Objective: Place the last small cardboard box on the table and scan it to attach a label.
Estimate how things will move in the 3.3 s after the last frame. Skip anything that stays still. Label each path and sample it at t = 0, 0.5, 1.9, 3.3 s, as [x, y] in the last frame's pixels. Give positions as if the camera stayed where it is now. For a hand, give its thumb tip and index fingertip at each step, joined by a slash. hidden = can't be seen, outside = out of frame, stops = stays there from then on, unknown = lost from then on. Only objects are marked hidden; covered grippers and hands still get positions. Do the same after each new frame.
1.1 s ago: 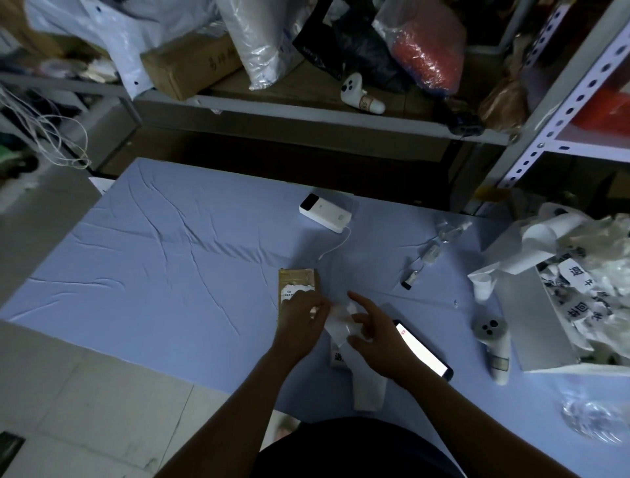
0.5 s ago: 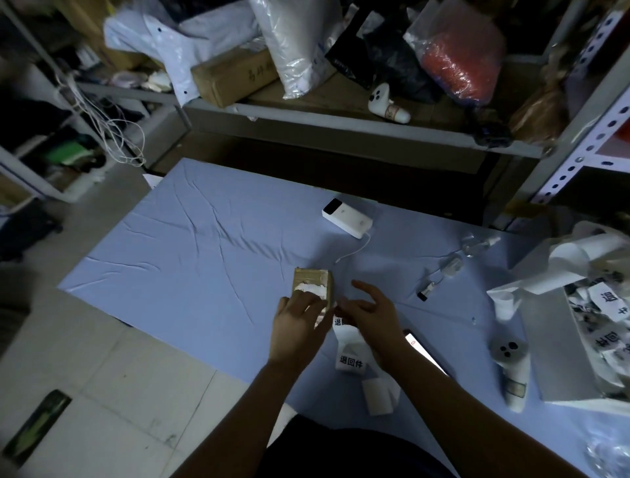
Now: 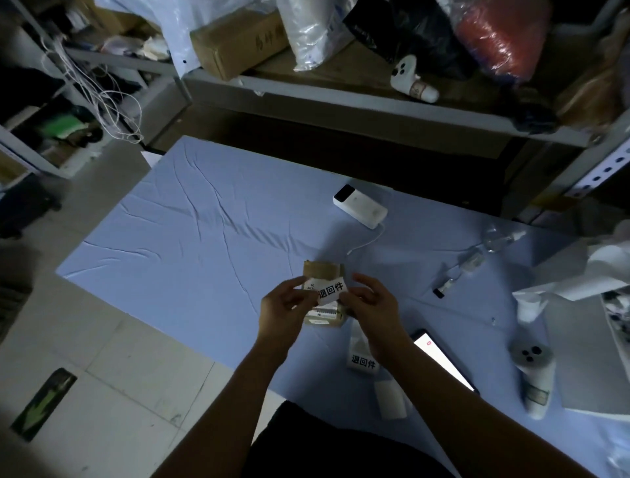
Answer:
small cardboard box: [324, 294] [324, 294] [54, 327] [104, 253]
white label sticker with black characters: [329, 290] [325, 270] [48, 308] [105, 246]
left hand: [314, 294]/[307, 280] [316, 272]/[317, 271] [37, 331]/[37, 316] [95, 252]/[98, 250]
right hand: [340, 296]/[349, 278] [330, 276]/[325, 276] [66, 320]/[64, 296] [96, 256]/[114, 247]

